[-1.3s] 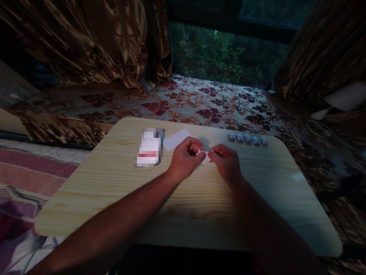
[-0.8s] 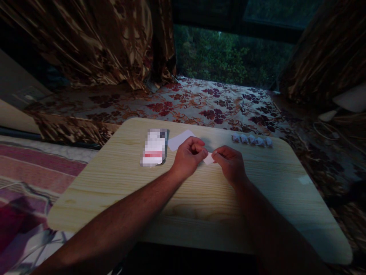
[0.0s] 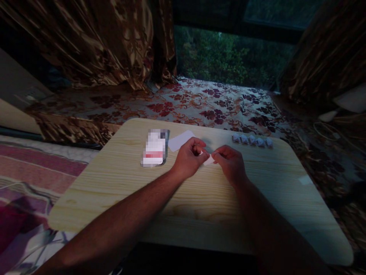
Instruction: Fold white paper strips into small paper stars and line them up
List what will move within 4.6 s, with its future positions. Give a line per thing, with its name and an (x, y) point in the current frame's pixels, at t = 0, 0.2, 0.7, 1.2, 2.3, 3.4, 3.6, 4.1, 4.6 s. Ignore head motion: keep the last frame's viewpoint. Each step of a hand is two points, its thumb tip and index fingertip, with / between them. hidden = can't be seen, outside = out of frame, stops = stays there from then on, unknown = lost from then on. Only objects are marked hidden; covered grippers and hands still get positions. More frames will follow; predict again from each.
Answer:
left hand: (210, 155)/(205, 147) (211, 156)/(206, 148) (211, 156)/(205, 148) (212, 157)/(207, 149) (210, 155)/(209, 152) (209, 155)/(209, 149) (208, 156)/(208, 151) stops
right hand: (212, 154)/(214, 157) (213, 155)/(214, 157) (211, 157)/(212, 159) (211, 158)/(212, 160) (213, 155)/(213, 148) (213, 156)/(214, 155) (213, 157)/(213, 155) (213, 157)/(212, 155) (214, 155)/(214, 149)

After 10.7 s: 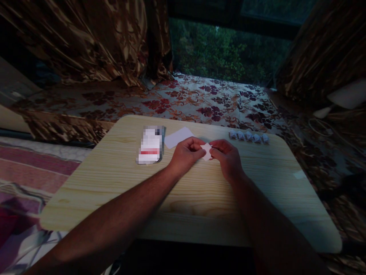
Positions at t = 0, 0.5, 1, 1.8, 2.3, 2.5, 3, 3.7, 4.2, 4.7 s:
small folded white paper: (207, 151) (206, 154) (206, 157) (207, 157) (206, 159) (207, 156) (207, 155) (207, 154) stops
right hand: (210, 151)/(211, 147) (209, 154)/(210, 150) (208, 155)/(209, 152) stops

